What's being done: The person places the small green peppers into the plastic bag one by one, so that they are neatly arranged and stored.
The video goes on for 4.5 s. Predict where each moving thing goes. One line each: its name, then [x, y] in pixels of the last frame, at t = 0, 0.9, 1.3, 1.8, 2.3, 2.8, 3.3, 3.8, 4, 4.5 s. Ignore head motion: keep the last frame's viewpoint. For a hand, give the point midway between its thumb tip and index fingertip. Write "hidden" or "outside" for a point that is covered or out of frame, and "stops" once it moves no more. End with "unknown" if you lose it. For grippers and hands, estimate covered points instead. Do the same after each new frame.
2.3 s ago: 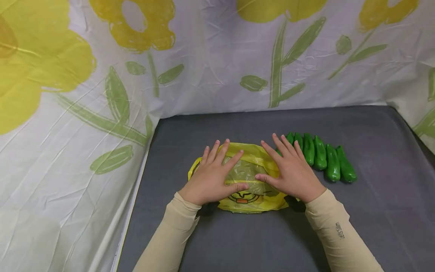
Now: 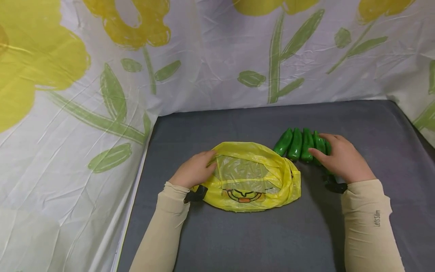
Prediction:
small green pepper: [346, 159] [346, 159] [344, 154] [345, 156] [346, 156] [347, 154] [331, 152] [310, 150] [303, 151] [286, 156]
yellow plastic bag: [247, 177] [253, 180] stops
right hand: [309, 142] [340, 148] [341, 150] [340, 153] [342, 154] [340, 149] [324, 145] [306, 148] [299, 151] [283, 156]

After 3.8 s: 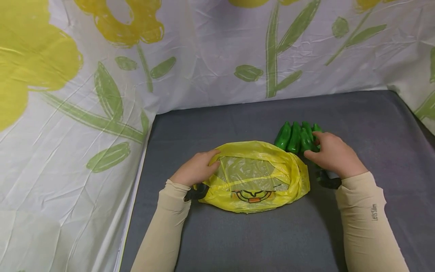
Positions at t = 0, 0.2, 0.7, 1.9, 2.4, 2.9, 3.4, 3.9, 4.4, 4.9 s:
small green pepper: [308, 144] [301, 145] [284, 150] [273, 163] [272, 164] [273, 167] [275, 171] stops
right hand: [305, 142] [298, 145] [282, 151] [268, 167] [264, 164] [264, 164] [271, 156] [281, 149] [300, 143] [316, 139]

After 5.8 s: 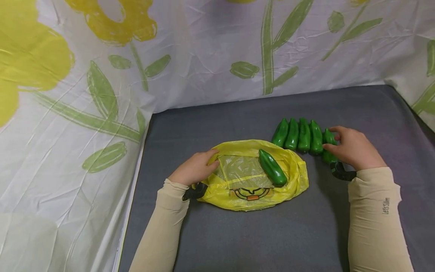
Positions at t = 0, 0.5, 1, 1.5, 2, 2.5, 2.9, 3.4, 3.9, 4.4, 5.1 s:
small green pepper: [330, 147] [330, 147] [330, 147] [329, 147] [329, 145] [330, 145] [330, 144] [329, 139] [319, 136] [306, 136] [289, 142]
right hand: [323, 137] [323, 138] [325, 139] [325, 139] [325, 142] [326, 142] [328, 140] [325, 135] [314, 132] [302, 131] [285, 138]

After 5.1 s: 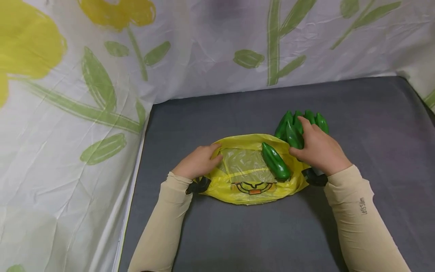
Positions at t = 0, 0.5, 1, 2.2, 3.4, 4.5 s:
small green pepper: [294, 138] [285, 142] [273, 150] [259, 160] [263, 164] [266, 166]
right hand: [289, 132] [278, 138] [266, 145] [255, 160] [259, 153] [290, 132]

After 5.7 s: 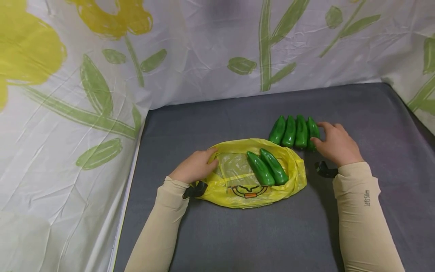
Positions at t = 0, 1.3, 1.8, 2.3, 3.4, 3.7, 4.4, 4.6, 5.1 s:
small green pepper: [313, 132] [316, 134] [319, 132] [320, 130] [300, 131] [294, 132] [277, 139] [272, 141] [265, 146]
right hand: [311, 132] [312, 135] [317, 133] [318, 131] [297, 133] [290, 135] [274, 141] [269, 144] [262, 149]

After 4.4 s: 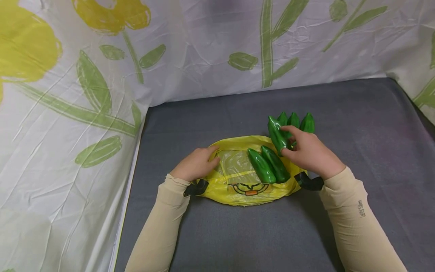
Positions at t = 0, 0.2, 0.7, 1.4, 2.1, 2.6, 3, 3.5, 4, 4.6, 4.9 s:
small green pepper: [278, 136] [274, 138] [266, 143] [251, 155] [250, 164] [248, 168] stops
right hand: [275, 139] [271, 141] [263, 146] [250, 158] [247, 166] [249, 171] [255, 181] [255, 184] [254, 184] [250, 171] [255, 161]

